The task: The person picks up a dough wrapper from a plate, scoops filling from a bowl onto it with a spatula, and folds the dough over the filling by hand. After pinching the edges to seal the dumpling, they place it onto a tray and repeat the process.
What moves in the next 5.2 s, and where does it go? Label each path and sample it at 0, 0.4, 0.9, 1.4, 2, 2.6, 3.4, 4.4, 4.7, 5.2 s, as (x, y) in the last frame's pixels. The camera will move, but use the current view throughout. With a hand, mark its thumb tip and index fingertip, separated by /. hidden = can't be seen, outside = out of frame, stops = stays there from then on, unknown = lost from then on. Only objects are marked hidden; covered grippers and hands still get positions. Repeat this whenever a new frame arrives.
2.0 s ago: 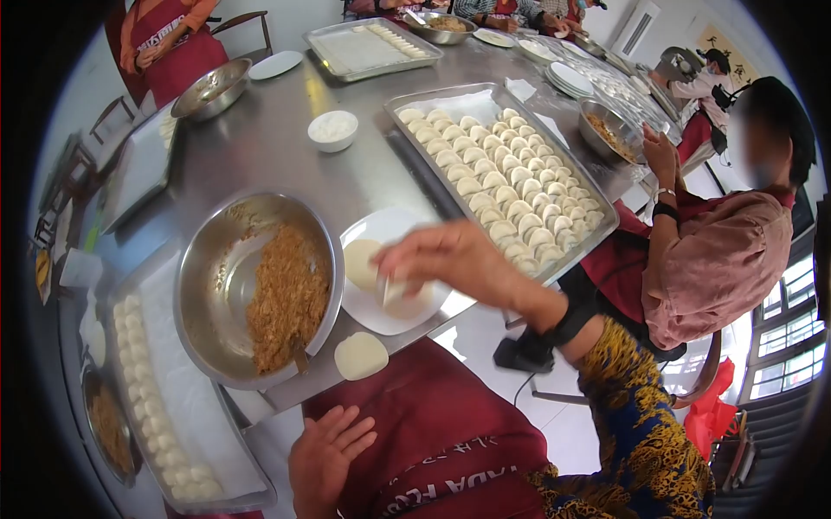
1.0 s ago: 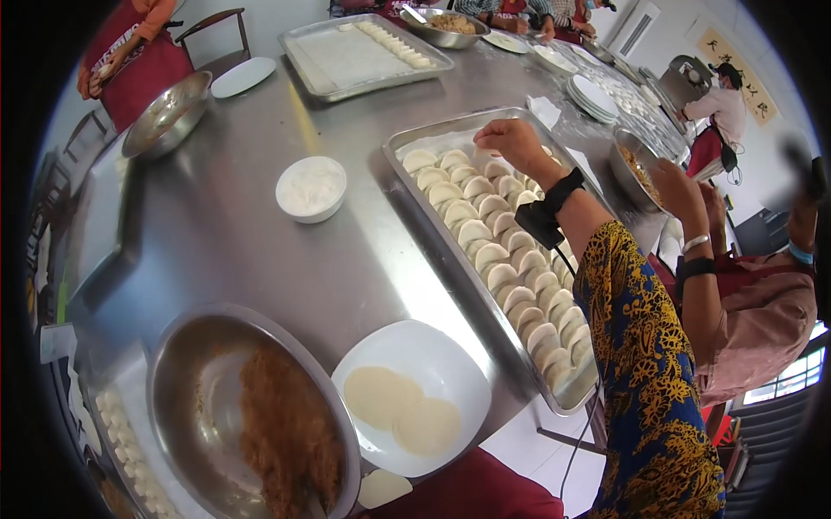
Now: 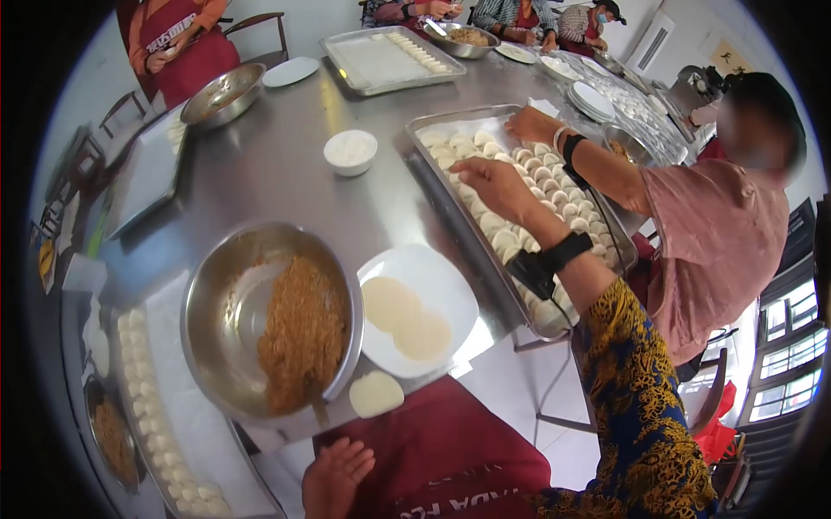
round dough wrapper (dumpling): (377, 394) (377, 394) (377, 394) (348, 445) (302, 464) (285, 449) (278, 450) (297, 469) stops
flat metal spatula: (318, 407) (318, 407) (318, 407) (318, 407) (306, 397) (278, 389) (302, 400) (322, 479) (334, 489) (328, 488)
left hand: (317, 448)/(345, 440) (350, 436)/(372, 427) (352, 428)/(376, 417) (335, 450)/(344, 427) (280, 463)/(284, 439) (253, 448)/(269, 423) (242, 451)/(261, 426) (257, 471)/(282, 449) stops
right hand: (462, 176)/(455, 172) (424, 404)/(416, 394) (395, 398)/(389, 410) (377, 442)/(380, 445) (313, 414)/(309, 405) (273, 394)/(274, 385) (308, 396)/(303, 390) (366, 515)/(351, 500) (370, 518)/(353, 513) (368, 518)/(350, 515)

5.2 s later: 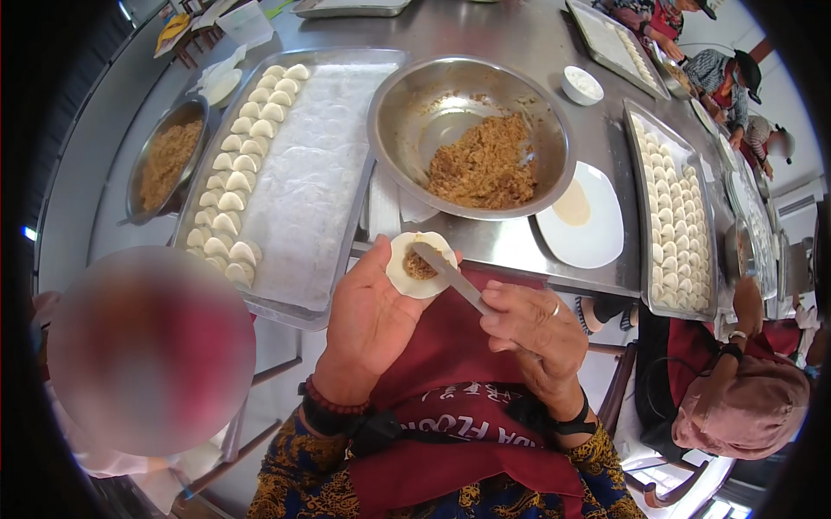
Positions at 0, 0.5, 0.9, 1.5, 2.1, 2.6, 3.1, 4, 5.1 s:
round dough wrapper (dumpling): (421, 263) (415, 264) (433, 275) (449, 285) (459, 293) (458, 288) (458, 284) (458, 294) (466, 305)
flat metal spatula: (465, 287) (477, 292) (501, 201) (505, 207) stops
left hand: (378, 237)/(425, 234) (371, 237)/(417, 235) (395, 248)/(436, 250) (410, 255)/(454, 257) (471, 300)/(482, 271) (452, 291)/(464, 267) (446, 292)/(459, 258) (465, 300)/(472, 270) (470, 304)/(483, 279)
right hand: (481, 346)/(484, 323) (502, 342)/(503, 326) (511, 207)/(516, 199) (479, 307)/(489, 283) (479, 297)/(480, 288) (480, 286)/(485, 254) (486, 283)/(472, 267) (486, 291)/(486, 280) (483, 302)/(477, 293)

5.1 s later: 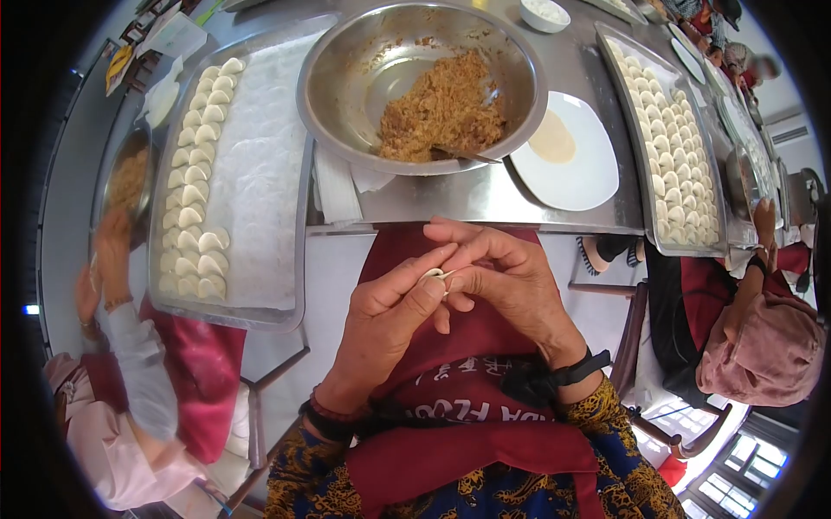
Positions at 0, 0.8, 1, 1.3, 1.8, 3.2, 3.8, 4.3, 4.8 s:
round dough wrapper (dumpling): (435, 280) (428, 282) (426, 289) (421, 293) (425, 277) (437, 263) (455, 268) (449, 270) hidden
left hand: (439, 279)/(452, 244) (374, 244)/(438, 245) (383, 250)/(443, 260) (385, 244)/(448, 263) (377, 240)/(444, 241) (407, 244)/(460, 250) (426, 257)/(461, 256) (390, 241)/(460, 249) (395, 242)/(459, 244)
right hand: (455, 273)/(446, 263) (447, 281)/(442, 271) (442, 289)/(434, 273) (441, 287)/(433, 276) (439, 278)/(428, 258) (450, 270)/(443, 263) (446, 279)/(443, 257) (446, 283)/(437, 268) (441, 290)/(429, 273)

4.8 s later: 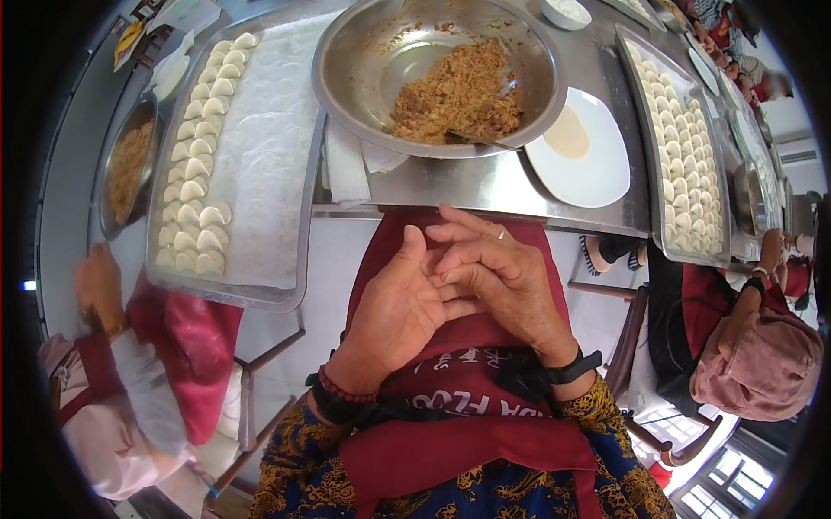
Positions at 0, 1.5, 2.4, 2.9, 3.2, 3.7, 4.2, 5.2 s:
round dough wrapper (dumpling): hidden (465, 262) (458, 261) (457, 258) (454, 261) (453, 262) (453, 263) (647, 93)
left hand: (405, 225)/(470, 231) (430, 244)/(464, 237) (412, 241)/(457, 222) (401, 228)/(458, 220) (401, 223)/(469, 222) (399, 231)/(463, 237) (409, 210)/(477, 223) (420, 222)/(452, 238)
right hand: (449, 276)/(439, 259) (457, 274)/(447, 246) (455, 289)/(453, 219) (467, 268)/(461, 231) (461, 269)/(457, 253) (448, 288)/(450, 285) (475, 265)/(470, 244) (647, 90)/(641, 85)

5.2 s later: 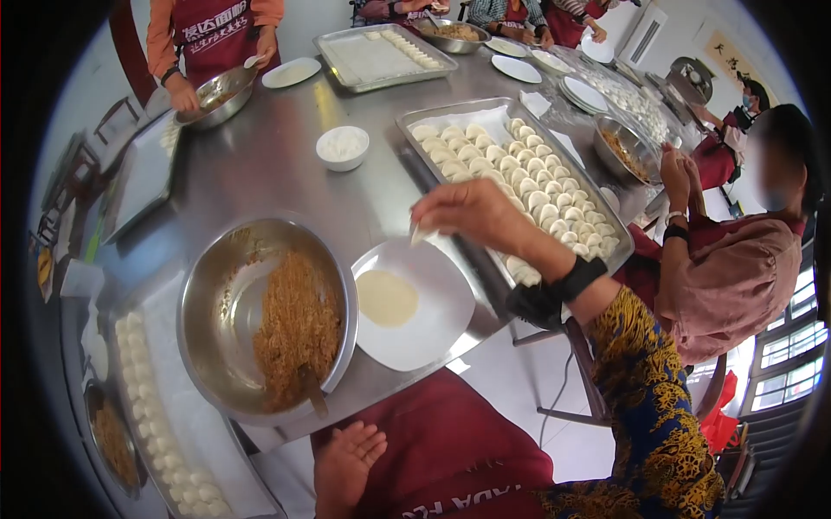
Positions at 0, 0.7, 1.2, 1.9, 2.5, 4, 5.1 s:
round dough wrapper (dumpling): (422, 231) (454, 114) (453, 122) (453, 122) (453, 122) hidden hidden
round dough wrapper: (386, 298) (386, 298) (386, 298) (386, 298) (381, 297) (328, 451) (308, 437)
flat metal spatula: (314, 393) (314, 393) (314, 393) (314, 393) (314, 393) (316, 368) (323, 362)
left hand: (328, 433)/(359, 427) (333, 434)/(358, 427) (333, 429)/(357, 422) (333, 451)/(355, 444) (333, 457)/(355, 450) (306, 451)/(321, 432) (258, 436)/(288, 410)
right hand: (424, 220)/(418, 218) (457, 110)/(457, 108) (469, 104)/(468, 101) (387, 300)/(384, 282) (385, 268)/(389, 262) (316, 371)/(316, 361) (317, 362)/(317, 360)

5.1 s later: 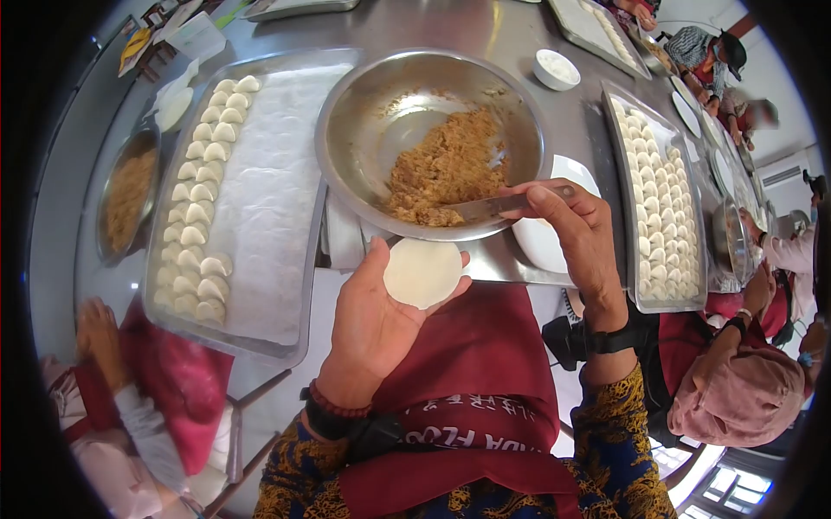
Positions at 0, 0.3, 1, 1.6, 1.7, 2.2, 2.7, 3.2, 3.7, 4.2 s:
round dough wrapper: (423, 271) (417, 272) (403, 275) (402, 270) (399, 266) (386, 256) (382, 266) (389, 274) (379, 273) (383, 282)
flat metal spatula: (504, 204) (501, 221) (461, 321) (504, 242) (491, 223) (471, 232) (438, 313) (443, 262) (446, 304) (475, 273)
right hand: (532, 191)/(514, 195) (546, 212)/(519, 206) (489, 377)/(488, 353) (538, 268)/(526, 248) (524, 242)/(515, 221) (514, 234)/(494, 220) (462, 364)/(456, 345) (461, 309)/(458, 290) (470, 355)/(469, 332) (523, 267)/(503, 259)

